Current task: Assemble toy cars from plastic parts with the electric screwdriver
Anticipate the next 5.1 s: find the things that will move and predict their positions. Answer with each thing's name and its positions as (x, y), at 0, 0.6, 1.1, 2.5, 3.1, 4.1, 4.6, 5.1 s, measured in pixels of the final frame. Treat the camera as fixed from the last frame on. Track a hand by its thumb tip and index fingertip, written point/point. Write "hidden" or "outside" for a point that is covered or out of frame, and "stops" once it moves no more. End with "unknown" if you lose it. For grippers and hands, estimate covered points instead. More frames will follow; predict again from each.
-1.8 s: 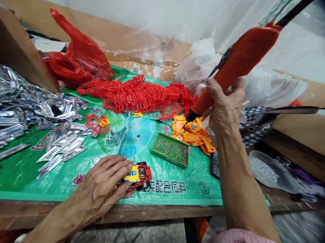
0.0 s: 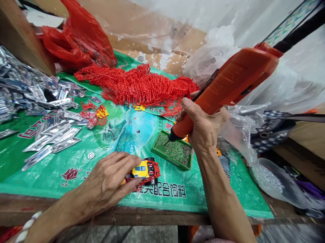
red electric screwdriver: (223, 88) hidden hidden hidden (228, 106) (235, 104) (232, 106) hidden
right hand: (182, 98)/(190, 99) (217, 85)/(212, 105) (201, 95)/(200, 110) (188, 96)/(194, 93) (196, 107)/(200, 107) (202, 105)/(206, 104) (199, 108)/(201, 107) unknown

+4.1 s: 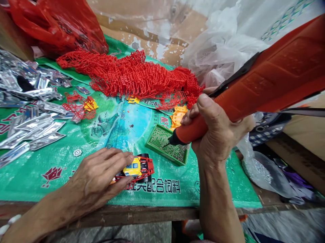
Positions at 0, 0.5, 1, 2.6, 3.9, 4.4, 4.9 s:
red electric screwdriver: (249, 89) (245, 91) hidden (248, 100) (240, 107) hidden (166, 125)
left hand: (129, 173)/(135, 160) (131, 174)/(134, 161) (133, 175)/(134, 162) (132, 174)/(134, 162) (132, 174)/(135, 154) (133, 177)/(133, 146) (132, 180)/(133, 149)
right hand: (202, 95)/(206, 94) (199, 97)/(201, 98) unknown

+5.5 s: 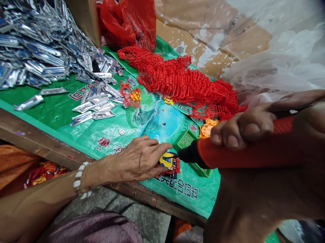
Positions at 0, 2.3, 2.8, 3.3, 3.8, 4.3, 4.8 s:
red and yellow toy car: (167, 163) (168, 163) (161, 161) stops
red electric screwdriver: (267, 145) outside outside outside outside (318, 150) outside
orange car hood piece with blue print: hidden (177, 162) (171, 160) stops
left hand: (168, 169)/(170, 148) (167, 170)/(176, 178) (153, 170)/(171, 173) (157, 169)/(170, 173) (158, 170)/(169, 173) (160, 169)/(167, 173) (158, 167)/(168, 173)

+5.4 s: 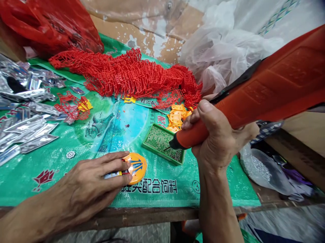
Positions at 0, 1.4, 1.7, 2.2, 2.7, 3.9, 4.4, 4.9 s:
red electric screwdriver: (254, 95) hidden (185, 110) (183, 120) (179, 126) hidden (263, 102) (249, 100)
left hand: (117, 180)/(135, 181) (122, 183)/(134, 182) (123, 183)/(134, 181) (124, 183)/(136, 181) (124, 182)/(135, 181) (124, 180)/(134, 181) (121, 178)/(137, 179) (122, 178)/(139, 178)

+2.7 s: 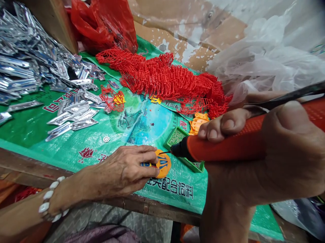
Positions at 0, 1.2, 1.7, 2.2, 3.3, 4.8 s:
red electric screwdriver: (262, 136) hidden outside (319, 125) (269, 152) (260, 151)
left hand: (152, 175)/(161, 177) (153, 173)/(160, 175) (149, 170)/(162, 175) (149, 170)/(164, 174) (154, 174)/(164, 176) (152, 173)/(167, 174)

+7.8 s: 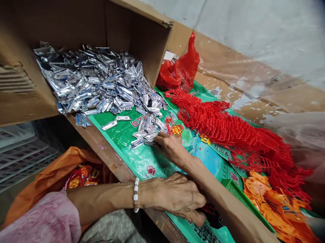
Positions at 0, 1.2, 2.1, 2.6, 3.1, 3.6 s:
red and yellow toy car: (207, 209) (199, 200) (203, 212) (214, 208) stops
orange car hood piece with blue print: hidden (205, 191) (224, 211) (230, 217) (236, 222) hidden
silver side trim piece: hidden (207, 204) (210, 223) (214, 211) (212, 207) (210, 204)
left hand: (205, 228)/(189, 209) (201, 215)/(208, 186) (191, 231)/(205, 165) (218, 216)/(216, 206) (218, 210)/(214, 207) (215, 210)/(208, 207)
right hand: (155, 143)/(153, 146) (217, 214)/(205, 200) (219, 232)/(214, 219) (216, 220)/(220, 203) (223, 220)/(223, 206) (221, 218)/(219, 206)

